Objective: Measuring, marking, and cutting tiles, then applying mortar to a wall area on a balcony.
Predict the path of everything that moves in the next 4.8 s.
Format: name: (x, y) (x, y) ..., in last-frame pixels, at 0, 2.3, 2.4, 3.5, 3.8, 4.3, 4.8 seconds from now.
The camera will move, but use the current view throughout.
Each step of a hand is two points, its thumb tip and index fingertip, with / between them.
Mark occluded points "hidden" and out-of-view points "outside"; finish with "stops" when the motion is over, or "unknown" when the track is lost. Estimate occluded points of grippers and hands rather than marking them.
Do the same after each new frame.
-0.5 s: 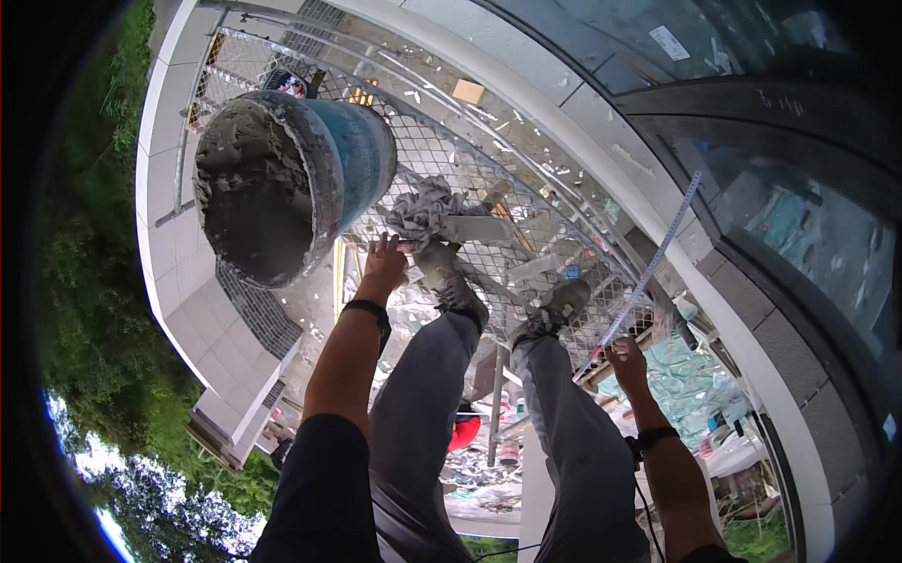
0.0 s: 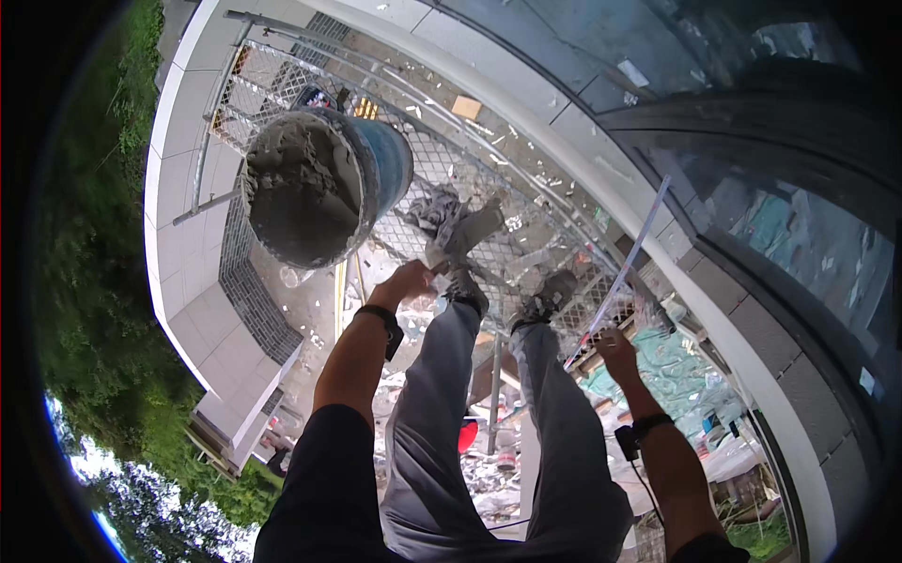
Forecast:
mortar trowel with red handle: (472, 232) hidden hidden outside (291, 407) (272, 269) (310, 241)
small rectangular tile piece: hidden hidden hidden (152, 490) (207, 529) (214, 445) (251, 390)
right hand: (592, 340)/(599, 332) (793, 538)/(803, 517) (795, 540)/(805, 518) unknown

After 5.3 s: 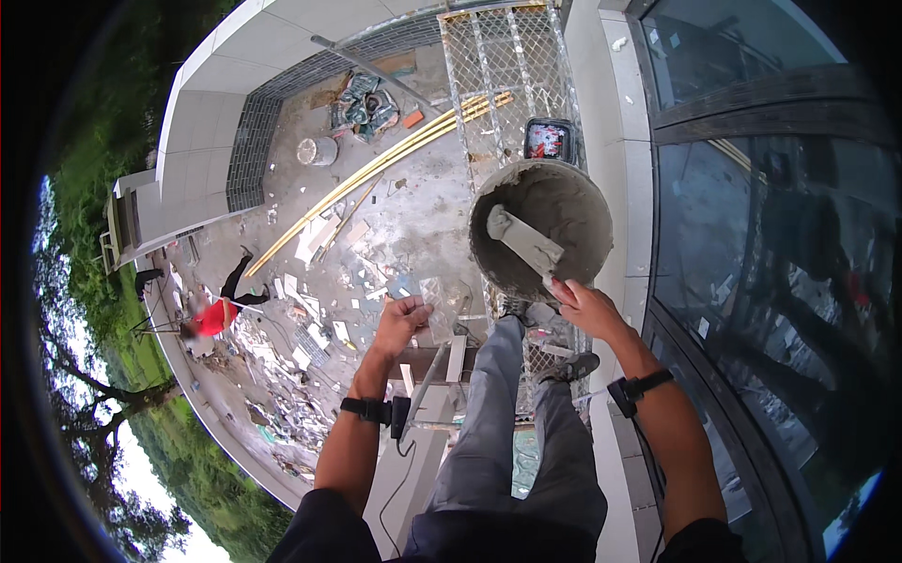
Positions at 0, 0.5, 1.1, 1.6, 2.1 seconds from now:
mortar trowel with red handle: (530, 249) (613, 312) (642, 322) (637, 311) (678, 313)
small rectangular tile piece: (437, 307) (536, 316) (613, 302) (611, 276) (668, 308)
left hand: (432, 306)/(430, 314) (523, 304)/(527, 304) (606, 278)/(608, 281) (597, 255)/(602, 262) (655, 291)/(660, 292)
right hand: (564, 310)/(571, 292) (634, 429)/(644, 390) (648, 411)/(662, 384) (657, 399)/(672, 374) (644, 411)/(668, 381)

